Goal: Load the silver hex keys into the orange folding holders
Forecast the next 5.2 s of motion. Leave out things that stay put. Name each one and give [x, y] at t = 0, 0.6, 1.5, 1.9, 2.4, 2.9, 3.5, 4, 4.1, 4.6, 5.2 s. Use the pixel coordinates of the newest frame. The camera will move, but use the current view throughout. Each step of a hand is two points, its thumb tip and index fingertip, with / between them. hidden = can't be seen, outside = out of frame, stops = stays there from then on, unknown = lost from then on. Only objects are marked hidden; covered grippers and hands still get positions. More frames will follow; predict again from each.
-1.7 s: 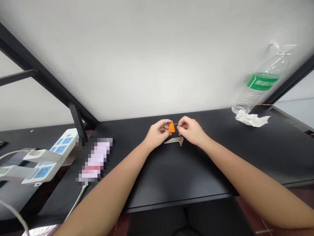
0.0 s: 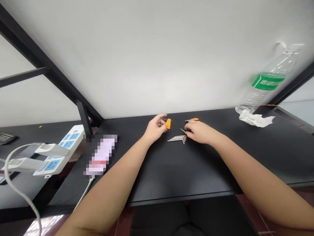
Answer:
large silver hex key: [176, 140] [176, 140] [176, 140] [175, 138] [178, 133] [178, 135] [177, 124] [181, 120] [181, 121] [181, 123] [175, 126]
left hand: [167, 126]/[167, 116] [171, 128]/[170, 118] [167, 124]/[168, 117] [167, 125]/[169, 115] [166, 123]/[169, 115] [165, 116]/[168, 114] [170, 120]/[169, 116] [170, 122]/[167, 113] [170, 122]/[168, 114] [174, 126]/[171, 122] [174, 127]/[172, 124]
right hand: [187, 132]/[187, 135] [179, 133]/[179, 132] [183, 135]/[182, 135] [182, 138]/[181, 137] [185, 134]/[185, 138] [185, 135]/[184, 137] [180, 127]/[177, 130] [186, 122]/[183, 125] [187, 120]/[184, 124] [184, 125]/[181, 126] [186, 134]/[186, 137]

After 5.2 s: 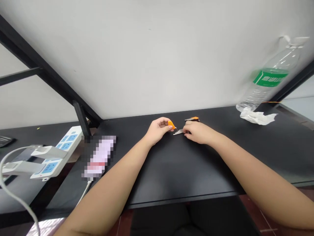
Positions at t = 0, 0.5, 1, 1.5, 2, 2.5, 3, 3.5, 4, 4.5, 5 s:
orange hex key holder: [171, 124] [171, 123] [170, 123] [172, 125] [175, 128] [171, 123] [172, 122] [172, 124] [172, 126] [173, 125] [167, 121]
silver hex key: hidden [181, 135] [179, 125] [178, 127] [179, 130] [177, 126] [176, 124] [177, 126] [177, 128] [177, 128] hidden
left hand: [174, 126]/[172, 124] [174, 124]/[170, 122] [174, 125]/[171, 123] [176, 126]/[172, 124] [178, 130]/[176, 129] [176, 125]/[173, 123] [176, 125]/[173, 124] [176, 126]/[174, 124] [176, 128]/[172, 129] [175, 128]/[175, 128] [171, 124]/[170, 122]
right hand: [187, 134]/[186, 136] [188, 135]/[188, 138] [188, 124]/[184, 127] [186, 127]/[181, 130] [179, 131]/[181, 132] [178, 126]/[181, 131] [176, 123]/[180, 126] [177, 122]/[180, 125] [178, 127]/[180, 131] [180, 129]/[180, 131] [189, 129]/[189, 132]

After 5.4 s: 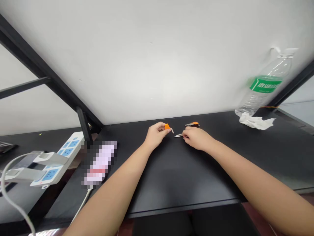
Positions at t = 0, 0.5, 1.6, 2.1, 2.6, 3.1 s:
orange hex key holder: [167, 127] [167, 127] [174, 133] [174, 132] [170, 130] [170, 130]
left hand: [172, 129]/[168, 129] [171, 131]/[170, 128] [175, 135]/[176, 135] [176, 134]/[175, 135] [173, 132]/[167, 134] [173, 132]/[171, 133]
right hand: [186, 136]/[186, 139] [187, 141]/[187, 142] [182, 136]/[178, 130] [176, 135]/[179, 134] [187, 135]/[186, 137] [187, 135]/[185, 136]

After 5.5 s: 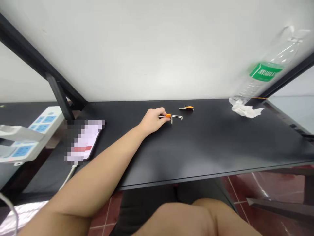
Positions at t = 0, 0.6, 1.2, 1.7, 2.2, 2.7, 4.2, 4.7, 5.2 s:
thin silver hex key: [177, 117] [177, 117] [177, 117] [175, 115] [177, 117] [175, 110] hidden hidden hidden
left hand: [170, 119]/[165, 120] [170, 119]/[166, 119] [166, 117]/[165, 117] [165, 116]/[164, 117] [165, 117]/[165, 117] [167, 117]/[165, 117] [167, 118]/[167, 119] [168, 117]/[167, 118] [170, 119]/[168, 121]

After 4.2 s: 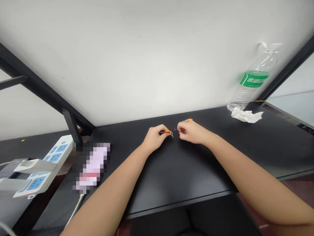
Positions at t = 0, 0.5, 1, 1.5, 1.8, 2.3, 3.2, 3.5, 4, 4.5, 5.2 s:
tiny silver hex key: hidden hidden hidden hidden hidden hidden [181, 137] [182, 137] [174, 132] [175, 134] hidden
left hand: [169, 133]/[170, 135] [170, 133]/[169, 134] [172, 135]/[170, 136] [164, 130]/[164, 132] [166, 129]/[164, 132] [169, 129]/[165, 131] [171, 132]/[169, 131] [171, 133]/[169, 132] [171, 134]/[170, 133] [171, 135]/[172, 136] [169, 134]/[169, 135]
right hand: [183, 135]/[183, 135] [180, 131]/[179, 134] [175, 132]/[175, 133] [168, 139]/[168, 121] [171, 137]/[167, 122] [173, 132]/[166, 125] [187, 138]/[186, 138] [187, 140]/[186, 140] [178, 135]/[177, 137] [176, 133]/[176, 135] [192, 120]/[191, 117]

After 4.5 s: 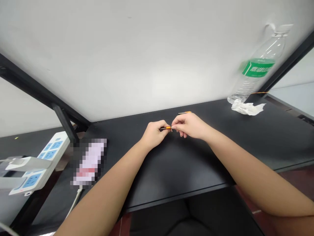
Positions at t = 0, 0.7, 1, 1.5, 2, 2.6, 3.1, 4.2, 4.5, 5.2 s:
orange hex key holder: [168, 128] [164, 127] [157, 124] [157, 124] [157, 124] [156, 123] [156, 123] hidden hidden hidden
orange holder with hex keys: [187, 113] [187, 113] [187, 113] [180, 120] [180, 120] [171, 132] [165, 127] [165, 124] [165, 125] [166, 123]
long silver hex key: hidden hidden hidden hidden hidden hidden [178, 130] [170, 132] stops
left hand: [169, 129]/[169, 131] [166, 128]/[166, 129] [159, 126]/[160, 127] [157, 127]/[159, 123] [157, 127]/[159, 118] [170, 135]/[168, 139] [167, 131]/[167, 132] [168, 127]/[168, 127] stops
right hand: [173, 127]/[174, 129] [190, 114]/[189, 111] [189, 116]/[186, 116] [182, 123]/[180, 122] [182, 124]/[181, 125] [177, 136]/[176, 135] [188, 128]/[186, 128] [173, 127]/[173, 124] [173, 124]/[174, 123] [180, 126]/[178, 124]

